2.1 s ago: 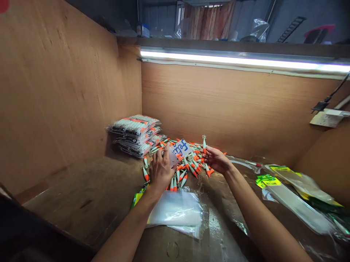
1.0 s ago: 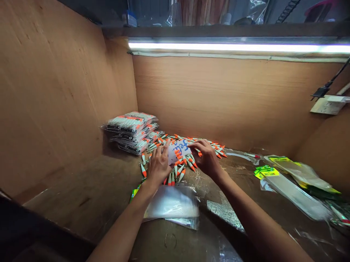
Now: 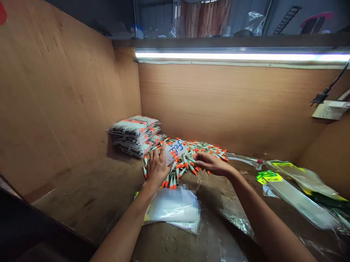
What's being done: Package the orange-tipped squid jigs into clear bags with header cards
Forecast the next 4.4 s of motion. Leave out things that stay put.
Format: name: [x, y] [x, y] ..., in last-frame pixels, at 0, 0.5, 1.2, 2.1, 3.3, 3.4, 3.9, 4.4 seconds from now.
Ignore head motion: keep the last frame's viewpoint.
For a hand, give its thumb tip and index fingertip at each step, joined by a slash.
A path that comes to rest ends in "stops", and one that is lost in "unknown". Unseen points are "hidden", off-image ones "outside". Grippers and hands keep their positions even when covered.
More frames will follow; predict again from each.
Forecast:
white folded card with blue lettering: [173, 151] [182, 157] [184, 166] [165, 148] [187, 171] [187, 171] [195, 168] [252, 222]
clear bag with yellow-green header: [172, 205] [172, 205] [172, 205] [172, 205] [172, 205] [172, 205] [172, 205] [181, 207]
bunch of orange-tipped squid jigs: [174, 155] [182, 160] [191, 169] [165, 150] [192, 172] [193, 173] [196, 167] [253, 207]
left hand: [172, 160]/[165, 143] [178, 166]/[176, 147] [181, 174]/[188, 152] [165, 158]/[156, 138] [182, 178]/[190, 155] [183, 179]/[191, 155] [190, 180]/[189, 154] [198, 197]/[203, 183]
right hand: [195, 163]/[195, 164] [200, 155]/[199, 154] [192, 161]/[191, 162] [184, 162]/[189, 162] [195, 160]/[194, 162] [195, 161]/[193, 164] [200, 155]/[198, 154] [248, 198]/[234, 183]

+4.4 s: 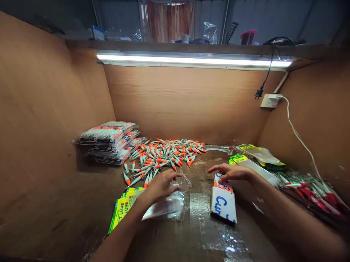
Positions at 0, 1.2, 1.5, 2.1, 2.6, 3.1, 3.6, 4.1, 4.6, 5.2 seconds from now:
white folded card with blue lettering: [223, 199] [230, 199] [230, 199] [224, 179] [219, 187] [218, 189] [219, 191] [223, 191] [216, 190] [215, 190]
clear bag with yellow-green header: [164, 204] [201, 183] [189, 179] [187, 186] [187, 194] [190, 198] [189, 188] [190, 184] stops
bunch of orange-tipped squid jigs: [224, 187] [225, 186] [224, 183] [222, 179] [218, 187] [217, 191] [212, 193] [211, 192] stops
left hand: [180, 191]/[183, 178] [200, 171]/[196, 180] [187, 163]/[188, 167] [191, 172]/[187, 179] [194, 182]/[194, 183] [197, 186]/[197, 183] [214, 203]/[203, 192] [213, 193]/[211, 195] [214, 203]/[209, 181] [210, 208]/[208, 181]
right hand: [220, 181]/[209, 171] [217, 171]/[215, 174] [214, 196]/[216, 170] [234, 190]/[225, 168] [234, 197]/[217, 173] [233, 200]/[216, 175] [225, 205]/[213, 175] [226, 207]/[212, 176] [225, 205]/[213, 189] [224, 201]/[213, 183]

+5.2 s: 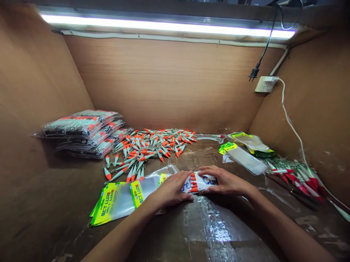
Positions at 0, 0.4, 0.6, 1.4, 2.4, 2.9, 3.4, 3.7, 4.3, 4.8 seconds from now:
white folded card with blue lettering: [198, 183] [200, 184] [201, 185] [192, 168] hidden hidden [154, 160] [177, 164] [177, 163] [179, 165]
clear bag with yellow-green header: [173, 179] [169, 179] [166, 180] [160, 195] hidden hidden [184, 189] [191, 204] [192, 203] [194, 201]
bunch of orange-tipped squid jigs: [194, 183] [191, 185] [189, 188] hidden hidden hidden [187, 176] [195, 190] [193, 189] [193, 193]
left hand: [194, 200]/[194, 173] [200, 203]/[194, 169] [202, 204]/[197, 177] [200, 186]/[191, 161] unknown
right hand: [208, 193]/[199, 175] [206, 196]/[197, 177] [203, 197]/[193, 173] [205, 180]/[208, 151] [207, 172]/[207, 150] [205, 174]/[204, 152] [204, 172]/[199, 156] [198, 188]/[191, 187] [197, 191]/[192, 189] [197, 192]/[193, 195]

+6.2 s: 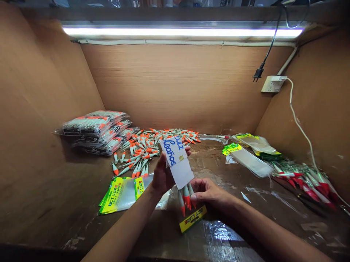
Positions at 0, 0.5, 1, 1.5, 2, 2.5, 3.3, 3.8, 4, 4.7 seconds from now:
white folded card with blue lettering: [177, 162] [166, 158] [175, 160] stops
clear bag with yellow-green header: [189, 200] [196, 176] [193, 167] [193, 173] [193, 175] [194, 175] [189, 175] [190, 176] [189, 177] [194, 173]
bunch of orange-tipped squid jigs: [186, 197] [194, 170] [192, 165] [194, 169] [193, 171] [195, 172] [190, 171] [191, 170] [189, 171] [194, 168]
left hand: [163, 151]/[180, 144] [171, 150]/[167, 147] [197, 173]/[195, 168] [197, 171]/[195, 169] [197, 171]/[194, 172] [200, 174]/[198, 175] [198, 174]/[195, 174] [197, 172]/[195, 171] [198, 172]/[195, 173] [199, 172]/[198, 170]
right hand: [193, 201]/[188, 196] [199, 176]/[195, 171] [198, 173]/[194, 168] [197, 174]/[196, 172] [196, 174]/[197, 175] [199, 173]/[203, 176] [197, 176]/[198, 176] [198, 174]/[198, 175] [199, 177]/[198, 176] [199, 173]/[199, 174]

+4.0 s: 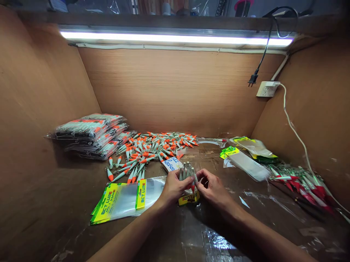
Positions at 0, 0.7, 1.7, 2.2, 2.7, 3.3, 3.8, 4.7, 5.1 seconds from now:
clear bag with yellow-green header: [188, 182] [192, 178] [193, 178] [193, 181] [191, 182] [194, 182] [193, 187] [190, 195] [189, 196]
bunch of orange-tipped squid jigs: [188, 176] [192, 173] [192, 174] [193, 176] [191, 178] [194, 177] [194, 182] [193, 190] [192, 193]
left hand: [196, 177]/[193, 177] [198, 177]/[196, 175] [194, 173]/[192, 170] [195, 174]/[194, 176] [197, 176]/[195, 176] [197, 176]/[196, 177] [197, 178]/[195, 177] [198, 187]/[194, 190] [196, 187]/[191, 187]
right hand: [197, 182]/[197, 181] [197, 178]/[197, 179] [198, 175]/[197, 178] [198, 176]/[197, 177] [195, 181]/[195, 182] [198, 181]/[197, 182] [201, 172]/[201, 169] [208, 180]/[205, 184] [209, 181]/[206, 180]

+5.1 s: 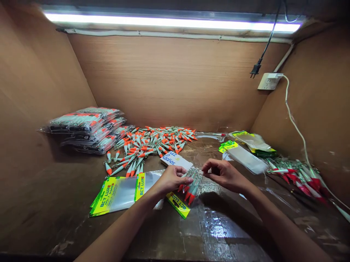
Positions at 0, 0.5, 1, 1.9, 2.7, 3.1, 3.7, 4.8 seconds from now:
left hand: [194, 180]/[189, 180] [195, 183]/[191, 184] [192, 179]/[190, 181] [193, 183]/[191, 183] [193, 179]/[189, 179] [191, 179]/[187, 180] [197, 185]/[195, 184] [198, 188]/[195, 186]
right hand: [207, 174]/[204, 173] [206, 173]/[200, 170] [208, 170]/[200, 167] [208, 171]/[200, 171] [208, 170]/[201, 170] [208, 171]/[201, 170] [208, 171]/[201, 171] [208, 176]/[203, 180]

